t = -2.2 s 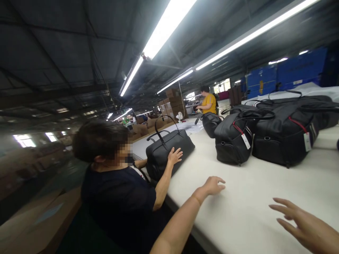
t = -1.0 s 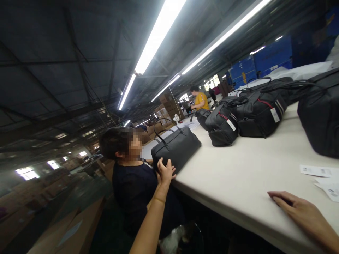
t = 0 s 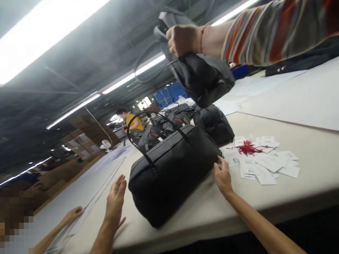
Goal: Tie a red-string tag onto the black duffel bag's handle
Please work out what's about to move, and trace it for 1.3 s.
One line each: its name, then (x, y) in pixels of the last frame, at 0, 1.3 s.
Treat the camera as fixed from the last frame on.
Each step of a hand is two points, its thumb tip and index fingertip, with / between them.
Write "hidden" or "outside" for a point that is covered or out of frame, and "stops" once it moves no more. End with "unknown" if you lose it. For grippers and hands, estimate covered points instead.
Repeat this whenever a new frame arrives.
black duffel bag: (174, 174) (179, 193)
left hand: (125, 180)/(124, 175) (115, 190)/(119, 185)
right hand: (216, 162)/(218, 156) (230, 187)/(230, 186)

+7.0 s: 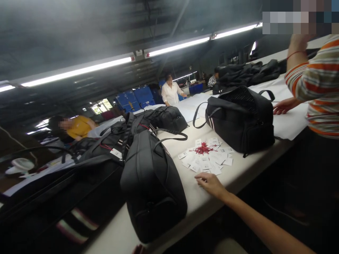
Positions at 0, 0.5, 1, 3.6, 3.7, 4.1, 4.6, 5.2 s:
black duffel bag: (152, 186) (152, 186) (152, 186) (145, 214) (144, 214) (138, 211) stops
white tag with red string: hidden hidden hidden (196, 250) (203, 236) (189, 247) (171, 217) (167, 190)
right hand: (198, 178)/(194, 179) (198, 153)/(202, 154) (200, 154)/(203, 155) (184, 209)/(181, 212) (183, 200)/(181, 202) (164, 211)/(159, 208) (161, 182)/(160, 187) (139, 166)/(140, 167)

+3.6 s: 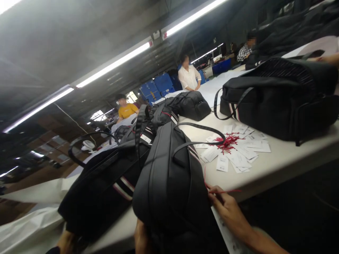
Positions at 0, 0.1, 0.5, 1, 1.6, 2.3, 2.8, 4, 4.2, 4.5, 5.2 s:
white tag with red string: (222, 229) (230, 220) (219, 228) (198, 198) (193, 174) (190, 177) (183, 172) stops
right hand: (209, 193)/(206, 194) (209, 184)/(206, 186) (192, 192)/(187, 188) (187, 166)/(186, 170) (165, 150)/(166, 151) (168, 153)/(168, 152) (178, 162)/(180, 156) (161, 156)/(160, 160) (163, 158)/(157, 159) (164, 158)/(161, 160) (166, 160)/(165, 164)

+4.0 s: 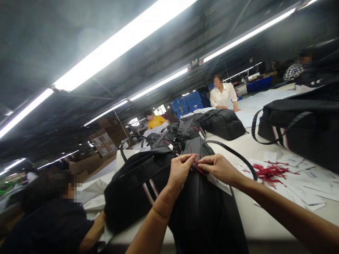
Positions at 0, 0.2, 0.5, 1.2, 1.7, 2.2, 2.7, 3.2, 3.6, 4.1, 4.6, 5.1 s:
white tag with red string: (220, 184) (221, 186) (221, 185) (222, 186) (221, 187) (221, 188) (222, 185) (223, 186) (223, 187) (222, 187) (221, 191) (222, 191)
left hand: (199, 156)/(198, 156) (200, 157)/(199, 157) (200, 155)/(200, 156) (202, 157)/(202, 155) (202, 159)/(202, 158) (201, 158)/(201, 158) (201, 158)/(201, 158) (202, 157)/(202, 159) (201, 157)/(200, 158) (201, 158)/(200, 159) (194, 154)/(192, 151) (196, 155)/(196, 154)
right hand: (197, 166)/(194, 169) (200, 168)/(193, 167) (200, 167)/(197, 170) (201, 170)/(199, 174) (198, 170)/(199, 175) (198, 167)/(195, 159) (199, 157)/(197, 153) (199, 160)/(194, 155) (197, 165)/(194, 154) (197, 166)/(191, 162) (194, 156)/(194, 153) (195, 154)/(193, 153)

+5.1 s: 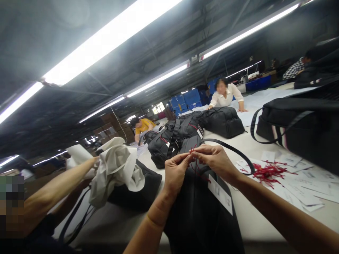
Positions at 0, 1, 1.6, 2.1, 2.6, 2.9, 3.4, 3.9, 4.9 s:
white tag with red string: (220, 194) (223, 193) (219, 189) (220, 189) (219, 190) (217, 190) (217, 188) (218, 187) (215, 186)
left hand: (193, 155)/(193, 154) (196, 156)/(196, 160) (195, 157)/(195, 160) (199, 158)/(199, 163) (198, 157)/(199, 163) (195, 156)/(198, 158) (194, 160)/(196, 159) (199, 181)/(202, 182) (204, 168)/(209, 164)
right hand: (192, 154)/(190, 153) (195, 156)/(191, 154) (195, 156)/(193, 154) (198, 156)/(194, 152) (201, 156)/(200, 156) (202, 151)/(198, 153) (193, 158)/(194, 160) (196, 170)/(198, 174) (205, 166)/(203, 166)

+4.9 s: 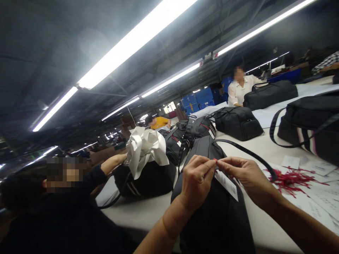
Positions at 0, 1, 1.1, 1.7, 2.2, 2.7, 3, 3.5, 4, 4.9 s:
left hand: (216, 166)/(221, 163) (210, 166)/(213, 162) (211, 167)/(215, 163) (207, 164)/(209, 164) (206, 162)/(205, 162) (206, 162)/(204, 163) (206, 162)/(205, 163) (203, 162)/(202, 162) (203, 162)/(203, 161) (210, 165)/(211, 170)
right hand: (217, 164)/(215, 165) (210, 162)/(210, 164) (210, 161)/(210, 163) (208, 163)/(206, 164) (206, 163)/(202, 158) (204, 164)/(202, 163) (204, 163)/(204, 163) (203, 165)/(203, 166) (203, 163)/(201, 160) (208, 162)/(207, 163)

